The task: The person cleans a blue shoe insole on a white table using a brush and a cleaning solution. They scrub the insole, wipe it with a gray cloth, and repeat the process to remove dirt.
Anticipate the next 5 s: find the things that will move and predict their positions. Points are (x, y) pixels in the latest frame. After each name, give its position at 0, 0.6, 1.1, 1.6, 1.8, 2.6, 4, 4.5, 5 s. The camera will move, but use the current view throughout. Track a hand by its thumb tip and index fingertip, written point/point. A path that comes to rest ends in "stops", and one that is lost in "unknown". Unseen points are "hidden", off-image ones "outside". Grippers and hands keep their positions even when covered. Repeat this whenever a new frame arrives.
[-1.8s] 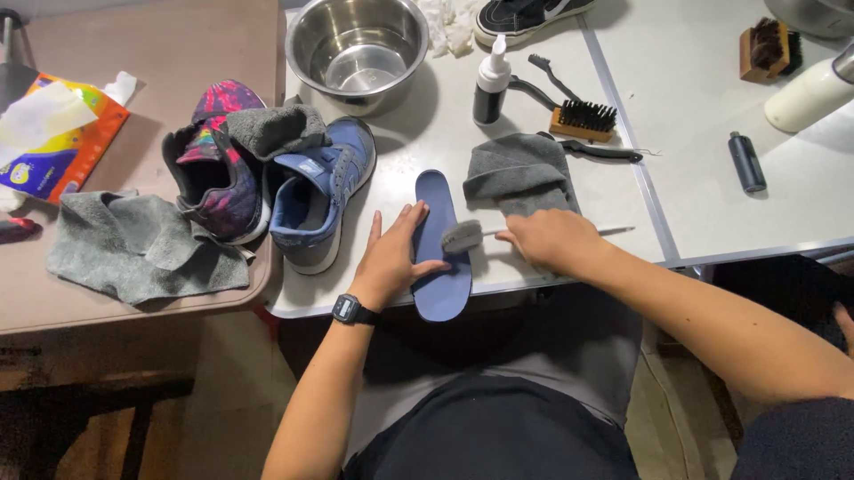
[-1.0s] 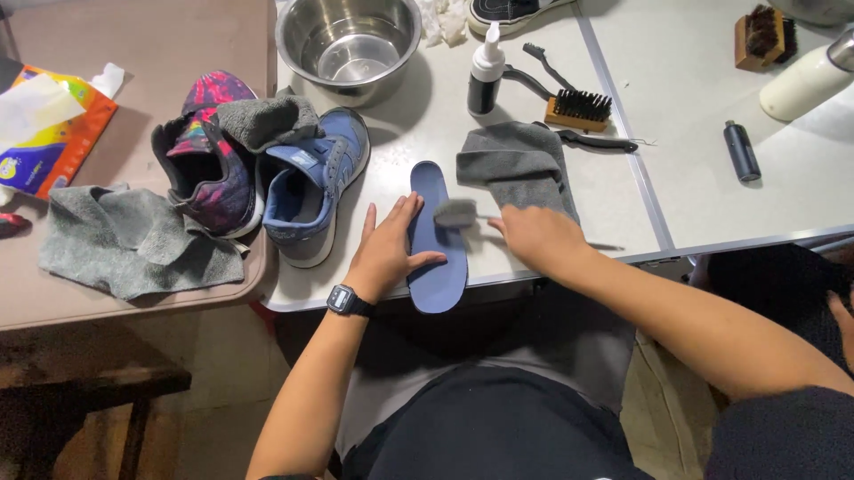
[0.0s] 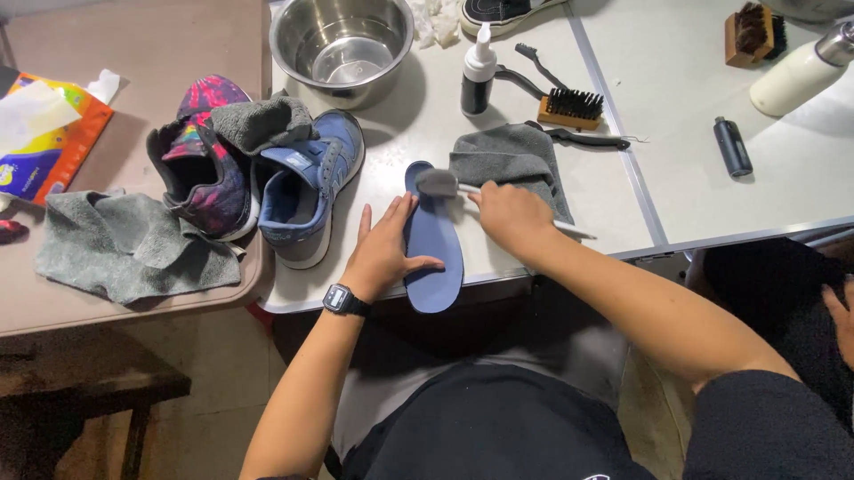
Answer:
white long-handled brush: (494, 203) (487, 183) (502, 221) (525, 275) (496, 203) (487, 198) (488, 193) (500, 221) (530, 287)
left hand: (449, 265)/(411, 196) (451, 281)/(412, 198) (451, 282)/(414, 199) (453, 283)/(416, 198) (455, 283)/(416, 198) (453, 283)/(413, 196) (454, 281)/(420, 221) stops
right hand: (476, 192)/(497, 207) (471, 170)/(488, 188) (486, 211)/(509, 227) (499, 269)/(525, 277) (478, 193)/(497, 207) (472, 191)/(488, 201) (472, 181)/(487, 195) (482, 209)/(502, 220) (506, 283)/(529, 292)

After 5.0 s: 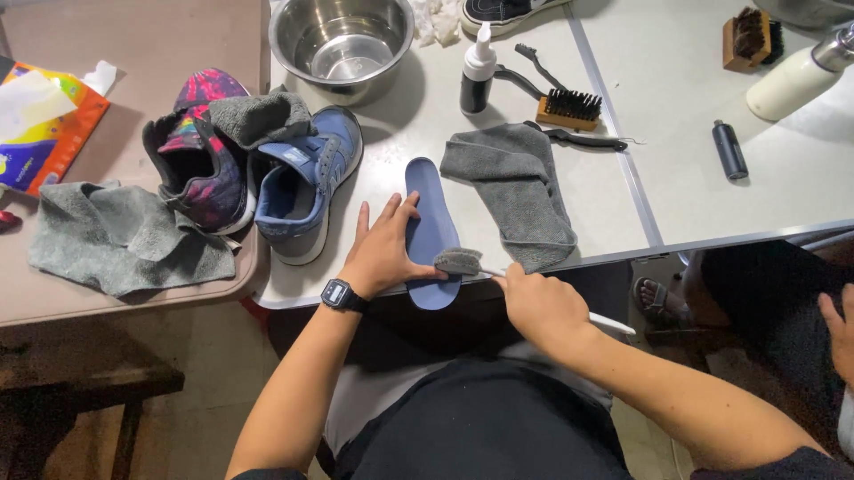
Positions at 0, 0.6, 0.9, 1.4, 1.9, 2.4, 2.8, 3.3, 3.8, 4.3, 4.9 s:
white long-handled brush: (526, 287) (506, 248) (509, 249) (520, 269) (498, 192) (490, 205) (509, 159) (490, 220) (534, 156) (487, 228) (498, 211)
left hand: (448, 277)/(419, 218) (453, 277)/(418, 218) (451, 277)/(418, 218) (448, 274)/(419, 218) (449, 280)/(418, 221) (437, 293)/(431, 222) (436, 295)/(431, 223) (435, 295)/(431, 223) (435, 295)/(431, 225) (431, 292)/(431, 225) (434, 299)/(430, 226)
right hand: (502, 283)/(525, 292) (485, 236)/(505, 246) (488, 239)/(508, 251) (494, 262)/(513, 269) (476, 186)/(494, 198) (459, 215)/(482, 218) (481, 169)/(505, 163) (462, 239)/(484, 224) (499, 158)/(527, 160) (454, 244)/(481, 232) (473, 213)/(499, 215)

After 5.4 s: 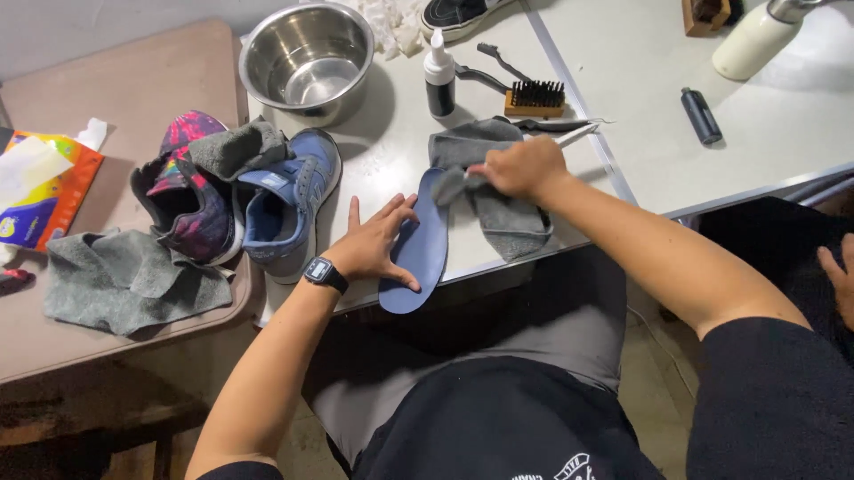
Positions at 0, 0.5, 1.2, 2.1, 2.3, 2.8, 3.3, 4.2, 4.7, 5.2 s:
blue shoe insole: (419, 243) (419, 240) (420, 243) (418, 242) (413, 261) (417, 245) (416, 248) (414, 257) (410, 235) (419, 238)
white long-handled brush: (504, 163) (485, 213) (577, 114) (599, 112) stops
gray microfiber cloth: (496, 197) (496, 197) (496, 197) (462, 184) (408, 213) (451, 179) (448, 192) (409, 189) (440, 238) (530, 141)
gray microfiber cloth: (237, 148) (237, 148) (237, 148) (237, 148) (237, 148) (237, 148) (237, 148) (237, 148) (237, 148) (214, 93)
left hand: (425, 294)/(416, 225) (425, 292)/(416, 223) (425, 294)/(417, 225) (427, 292)/(417, 222) (428, 289)/(417, 221) (427, 294)/(417, 223) (426, 295)/(414, 225) (422, 289)/(407, 213) (420, 286)/(417, 214) (184, 58)/(170, 87)
right hand: (475, 170)/(507, 168) (452, 222)/(485, 218) (558, 109)/(580, 131) (480, 172)/(482, 151) (439, 246)/(405, 221) (472, 197)/(465, 200) (468, 215)/(439, 206) (416, 238)/(410, 193) (478, 251)/(453, 226) (521, 196)/(527, 167)

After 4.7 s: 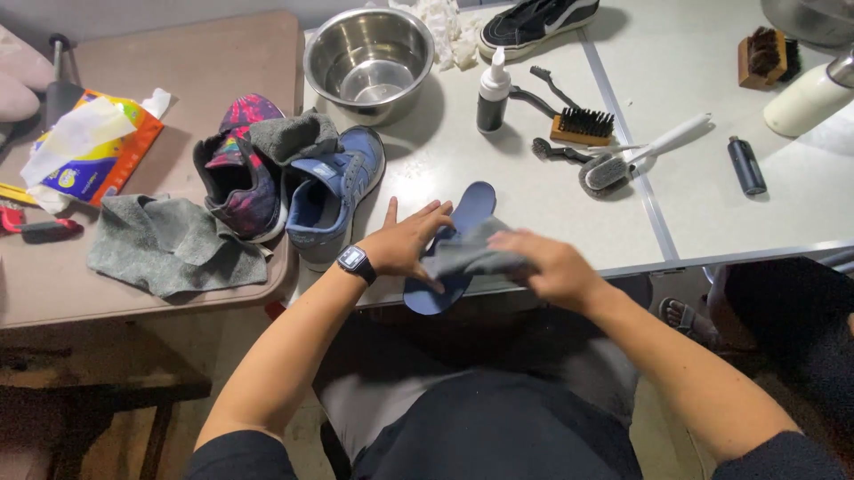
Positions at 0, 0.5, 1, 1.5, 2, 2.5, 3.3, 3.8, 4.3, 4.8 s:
blue shoe insole: (450, 245) (460, 250) (460, 250) (454, 256) (449, 282) (479, 206) (442, 243) (430, 228) (393, 211) (397, 203)
gray microfiber cloth: (478, 253) (581, 172) stops
gray microfiber cloth: (292, 137) (291, 87) (514, 176) (484, 185) (469, 225) (448, 261) (667, 214) (839, 142) (680, 183) (573, 211)
left hand: (449, 297)/(454, 227) (271, 51)/(252, 76) (429, 239)/(431, 210) (453, 316)/(444, 291) (452, 315)/(443, 293) (458, 313)/(440, 302) (430, 292)/(398, 237) (423, 289)/(393, 236) (380, 273)/(379, 227) (378, 275)/(381, 226)
right hand: (510, 272)/(490, 243) (566, 224)/(577, 197) (473, 231)/(481, 219) (485, 236)/(474, 199) (471, 251)/(469, 222) (452, 307)/(455, 289) (696, 202)/(677, 189) (832, 181)/outside unknown

